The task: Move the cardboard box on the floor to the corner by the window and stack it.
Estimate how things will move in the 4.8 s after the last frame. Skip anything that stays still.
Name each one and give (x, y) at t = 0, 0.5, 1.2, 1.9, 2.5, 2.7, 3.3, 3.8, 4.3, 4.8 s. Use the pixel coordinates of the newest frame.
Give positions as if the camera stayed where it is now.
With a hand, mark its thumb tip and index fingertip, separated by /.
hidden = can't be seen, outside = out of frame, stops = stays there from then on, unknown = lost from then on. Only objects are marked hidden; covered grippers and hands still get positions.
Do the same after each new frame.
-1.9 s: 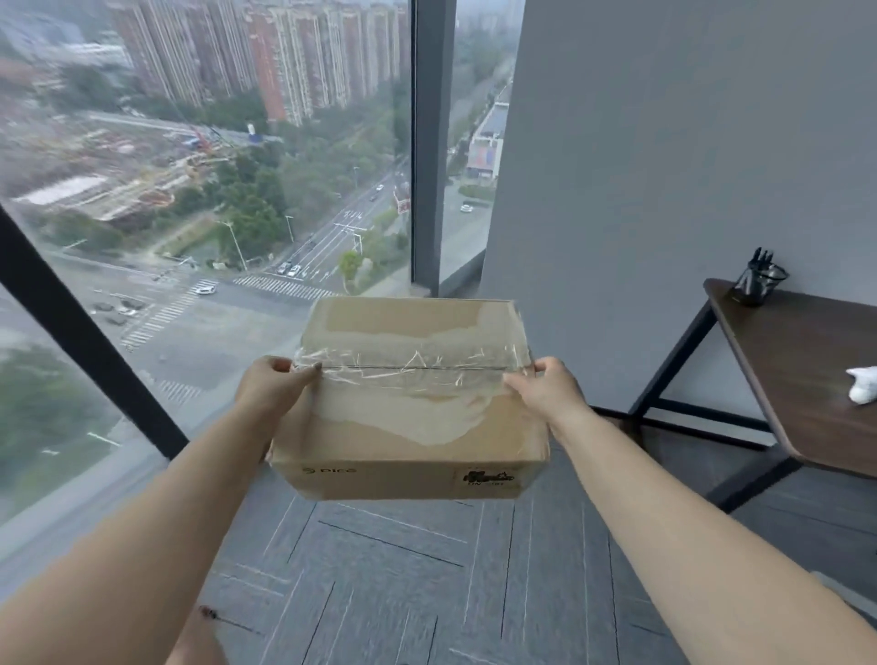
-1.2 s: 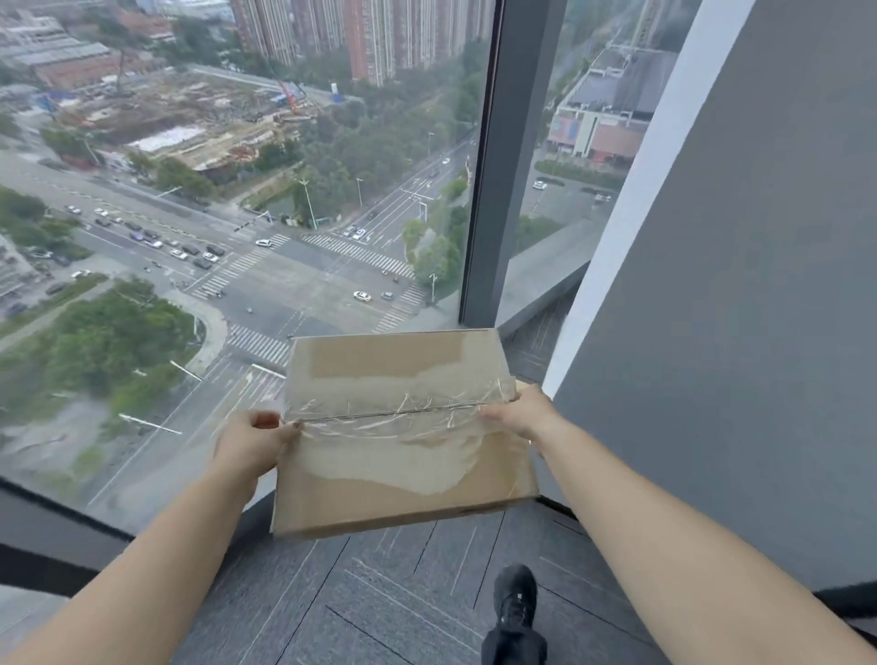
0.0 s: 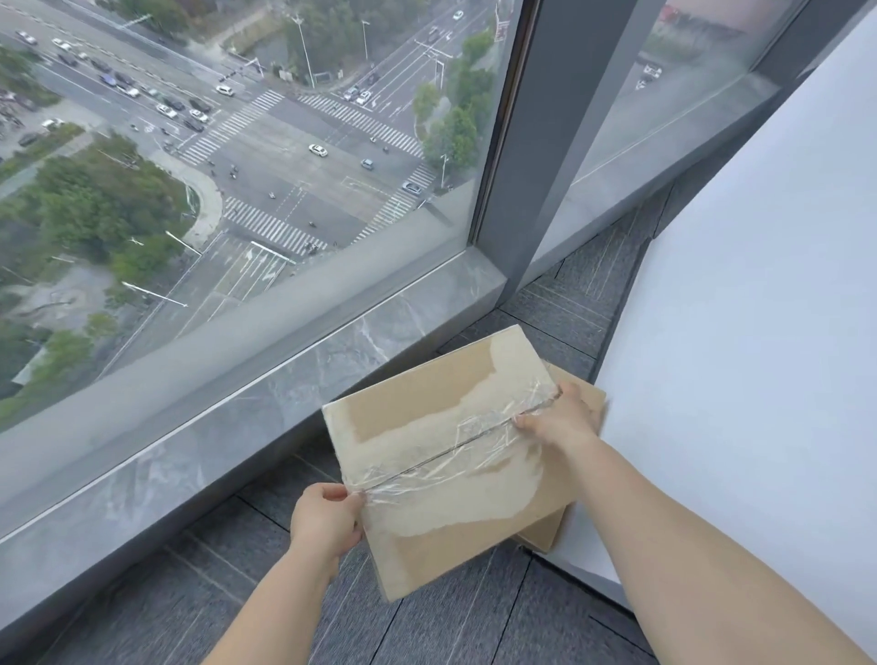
cardboard box with torn surface and crinkled tape: (452, 459) (518, 450) (537, 433) (553, 420) (548, 421) (477, 502) stops
left hand: (360, 494)/(356, 501) (451, 512)/(390, 461) (440, 461)/(427, 446) (447, 469)/(443, 457) (421, 455)/(399, 439) (302, 413)/(298, 407) unknown
right hand: (513, 417)/(559, 388) (563, 406)/(565, 373) (542, 414)/(578, 376) (561, 416)/(580, 387) (547, 414)/(578, 381) (544, 346)/(542, 354) unknown

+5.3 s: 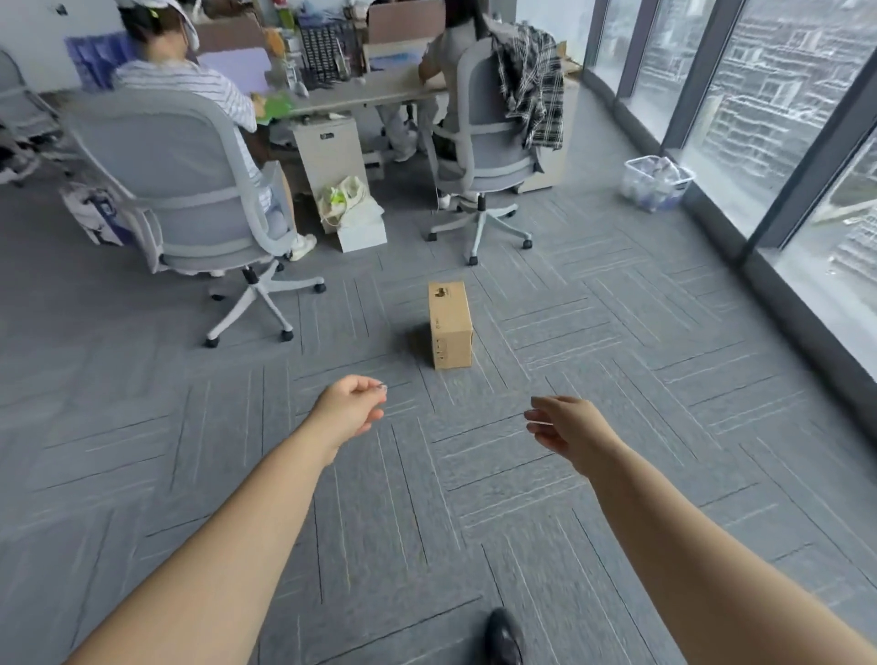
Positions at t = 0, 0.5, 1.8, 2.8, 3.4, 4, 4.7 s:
smooth cardboard box with UN 3481 label: (451, 325) (451, 325) (449, 323) (542, 268) (684, 375) outside hidden
left hand: (384, 385)/(385, 384) (384, 244)/(384, 247) (447, 277)/(444, 274) (556, 177)/(552, 217) (727, 218)/(687, 243) unknown
right hand: (532, 399)/(529, 404) (467, 280)/(466, 281) (465, 316)/(468, 337) (539, 245)/(531, 274) (654, 409)/(632, 436) unknown

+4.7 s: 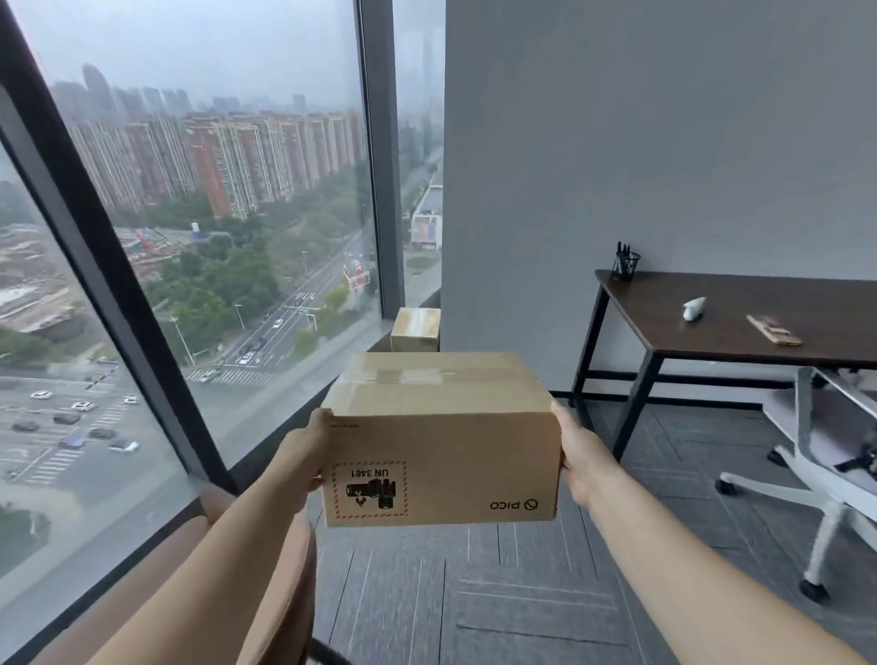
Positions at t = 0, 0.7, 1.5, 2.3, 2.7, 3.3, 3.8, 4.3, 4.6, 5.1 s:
smooth cardboard box with UN 3481 label: (441, 439) (399, 286) (385, 259) (400, 295) (399, 297) (410, 294) (419, 294) stops
left hand: (324, 411)/(338, 441) (343, 277)/(348, 298) (350, 248)/(352, 260) (372, 294)/(367, 298) (390, 301)/(385, 310) (391, 292)/(390, 293) (398, 297)/(398, 293) stops
right hand: (548, 397)/(534, 426) (447, 265)/(441, 280) (421, 251)/(417, 259) (421, 305)/(422, 311) (421, 291)/(429, 286) (423, 297)/(435, 295) stops

